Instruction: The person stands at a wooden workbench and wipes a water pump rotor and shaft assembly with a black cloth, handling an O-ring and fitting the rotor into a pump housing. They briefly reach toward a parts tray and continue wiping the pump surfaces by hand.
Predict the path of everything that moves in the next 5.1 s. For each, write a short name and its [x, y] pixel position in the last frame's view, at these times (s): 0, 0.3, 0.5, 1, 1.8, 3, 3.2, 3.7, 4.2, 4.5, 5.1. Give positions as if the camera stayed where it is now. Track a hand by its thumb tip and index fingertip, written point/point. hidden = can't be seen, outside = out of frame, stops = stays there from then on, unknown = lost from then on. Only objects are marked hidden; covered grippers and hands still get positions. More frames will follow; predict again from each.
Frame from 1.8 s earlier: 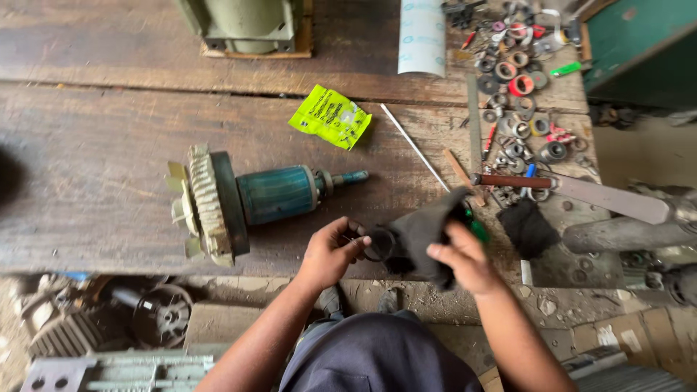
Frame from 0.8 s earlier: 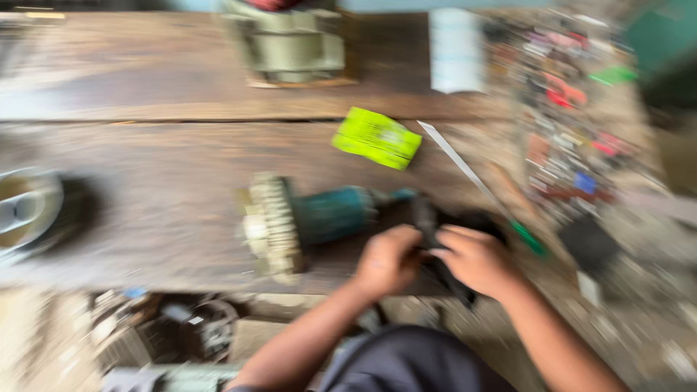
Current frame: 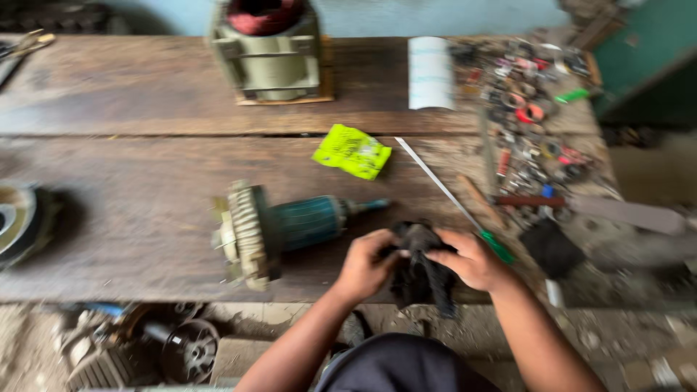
black wiping cloth: [420, 264] [436, 264] [440, 264] [459, 251] [458, 259] [479, 268] [477, 263] [497, 269] [477, 279] [477, 279] [469, 283]
black rubber O-ring: hidden [402, 239] hidden hidden hidden [407, 246] [373, 237] [373, 201] [365, 180] stops
left hand: [403, 256]/[399, 249] [418, 252]/[405, 244] [429, 247]/[409, 237] [452, 269]/[446, 263] [457, 277]/[456, 271] [447, 262]/[444, 262] [412, 250]/[408, 248] [479, 279]/[444, 218] [494, 290]/[445, 202] [496, 291]/[438, 201] [494, 307]/[436, 203]
right hand: [435, 257]/[426, 240] [446, 251]/[438, 238] [448, 256]/[448, 243] [464, 259]/[465, 253] [471, 268]/[478, 260] [475, 261]/[468, 245] [485, 251]/[478, 236] [511, 282]/[496, 262] [486, 294]/[474, 281] [485, 285]/[475, 280] [474, 281]/[448, 277]

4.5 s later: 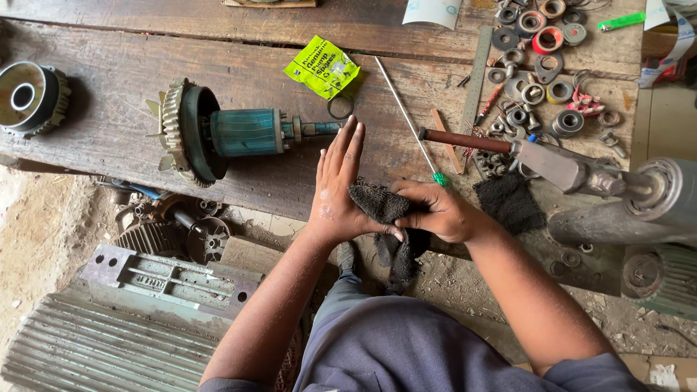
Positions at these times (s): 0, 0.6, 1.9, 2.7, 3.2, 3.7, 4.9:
black wiping cloth: [392, 218] [388, 222] [338, 196] [363, 195] [375, 196] [383, 191] [338, 188]
black rubber O-ring: [341, 106] [341, 106] [341, 106] [341, 106] [344, 123] [349, 144] [329, 171]
left hand: [404, 233]/[355, 125] [396, 248]/[361, 129] [251, 167]/[333, 175] [326, 122]/[326, 117] [348, 84]/[345, 93] [334, 130]/[337, 139] [319, 169]/[316, 171]
right hand: [397, 225]/[390, 219] [390, 220]/[370, 212] [339, 179]/[334, 164] [380, 178]/[379, 160] [387, 189]/[387, 167] [404, 182]/[410, 161] [336, 170]/[344, 161]

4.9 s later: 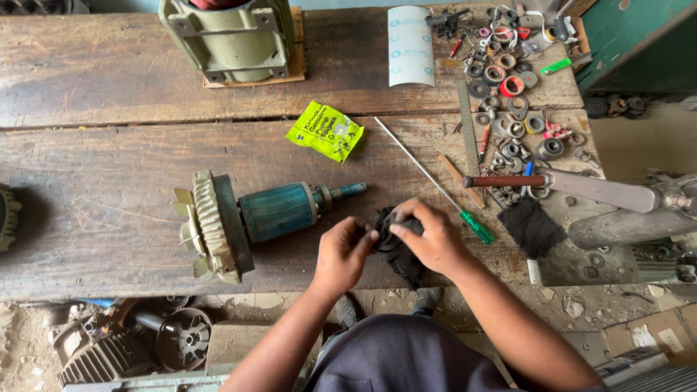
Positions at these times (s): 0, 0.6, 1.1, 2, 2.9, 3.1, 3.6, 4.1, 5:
black wiping cloth: [399, 246] [408, 254] [409, 244] [410, 237] [391, 217] [395, 219] [409, 234] [425, 241] [444, 238]
black rubber O-ring: [376, 231] hidden hidden [381, 206] [370, 176] [382, 189] [399, 218] [411, 221] [434, 228]
left hand: [376, 232]/[371, 235] [388, 237]/[385, 230] [387, 234]/[385, 226] [366, 206]/[364, 207] [360, 168]/[356, 168] [374, 188]/[369, 186] [386, 217]/[381, 213] [422, 235]/[420, 233] [416, 230]/[411, 234]
right hand: [391, 229]/[398, 219] [397, 230]/[398, 218] [402, 236]/[403, 223] [396, 205]/[403, 195] [384, 177]/[393, 170] [389, 187]/[395, 178] [408, 213]/[415, 203] [428, 233]/[424, 218] [438, 223]/[441, 212]

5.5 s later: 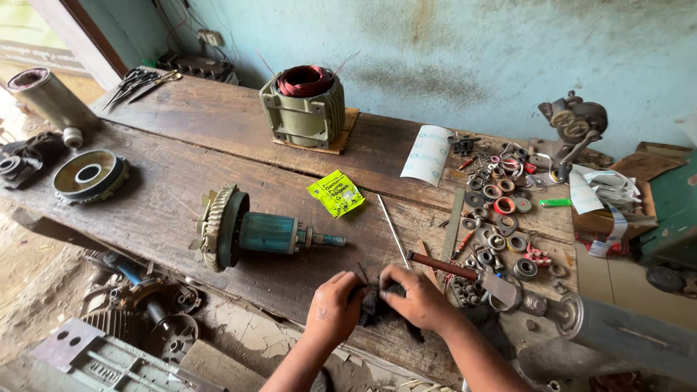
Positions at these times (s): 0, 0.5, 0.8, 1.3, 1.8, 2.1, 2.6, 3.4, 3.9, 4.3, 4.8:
black wiping cloth: [378, 302] [377, 305] [374, 304] [374, 312] [399, 323] [405, 330] [405, 330] [368, 287] [353, 248] [355, 243] [360, 241]
black rubber O-ring: [369, 280] [367, 273] [372, 289] [369, 281] [354, 294] [388, 266] [417, 225] [410, 233] stops
left hand: [366, 290]/[357, 289] [358, 273]/[357, 282] [369, 290]/[365, 285] [361, 273]/[359, 275] [350, 291]/[352, 288] [399, 259]/[397, 250] [419, 222]/[414, 219] [248, 223]/[217, 194] [253, 217]/[237, 189] [270, 189]/[257, 174] [263, 193]/[250, 182]
right hand: [384, 297]/[387, 288] [376, 280]/[386, 274] [382, 297]/[385, 287] [372, 292]/[383, 287] [400, 346]/[406, 336] [414, 349]/[421, 342] [413, 363]/[421, 354] [374, 260]/[382, 250] [329, 253]/[323, 233] [324, 250]/[320, 239] [318, 247]/[317, 238]

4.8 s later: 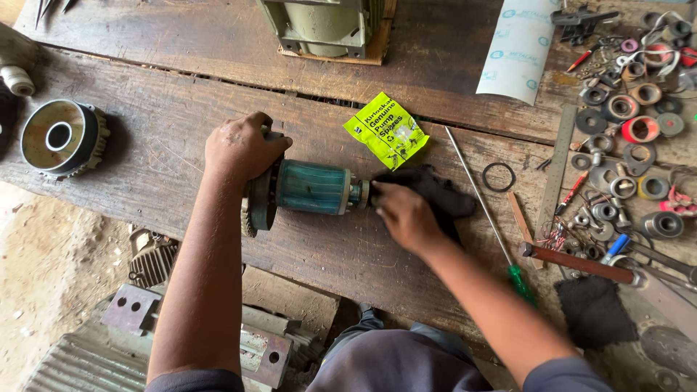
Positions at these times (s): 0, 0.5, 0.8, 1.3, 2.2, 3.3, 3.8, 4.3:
black wiping cloth: [431, 196] [437, 199] [440, 199] [442, 206] [436, 196] [432, 228] [431, 236] [443, 250]
blue rotor and shaft assembly with fan end cover: [308, 187] [304, 192] [304, 192] [306, 192] [308, 186] [300, 204] stops
left hand: [290, 143]/[267, 125] [283, 156]/[262, 135] [284, 155]/[262, 134] [262, 146]/[230, 118] [200, 142]/[215, 155] [227, 161]/[227, 149] stops
right hand: [375, 207]/[372, 197] [371, 200]/[370, 186] [367, 199]/[367, 188] [367, 200]/[370, 182] [372, 194]/[372, 178] [363, 226]/[372, 221] [360, 229]/[365, 220] [388, 234]/[395, 224]

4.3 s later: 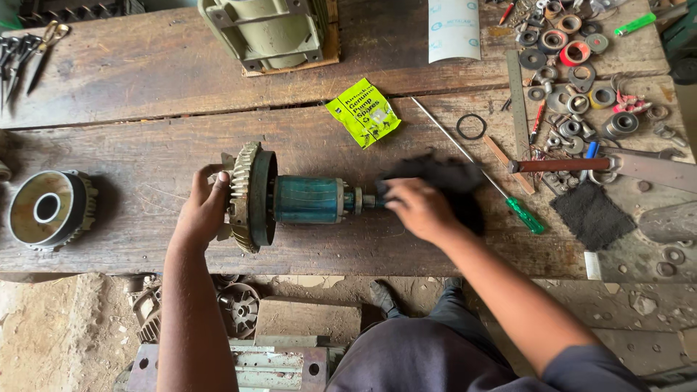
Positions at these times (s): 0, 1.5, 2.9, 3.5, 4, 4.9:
black wiping cloth: [441, 185] [425, 199] [406, 222] stops
blue rotor and shaft assembly with fan end cover: [303, 199] [302, 201] [300, 209] [402, 225] [334, 207] [296, 211]
left hand: [226, 172]/[219, 164] [210, 207]/[209, 185] [255, 203]/[220, 177] [344, 220]/[316, 194] [286, 208]/[276, 198] [295, 246]/[251, 195]
right hand: [388, 202]/[391, 191] [441, 204]/[438, 190] [387, 231]/[394, 212] [506, 252]/[514, 221] [332, 205]/[340, 165] [271, 174]/[260, 122]

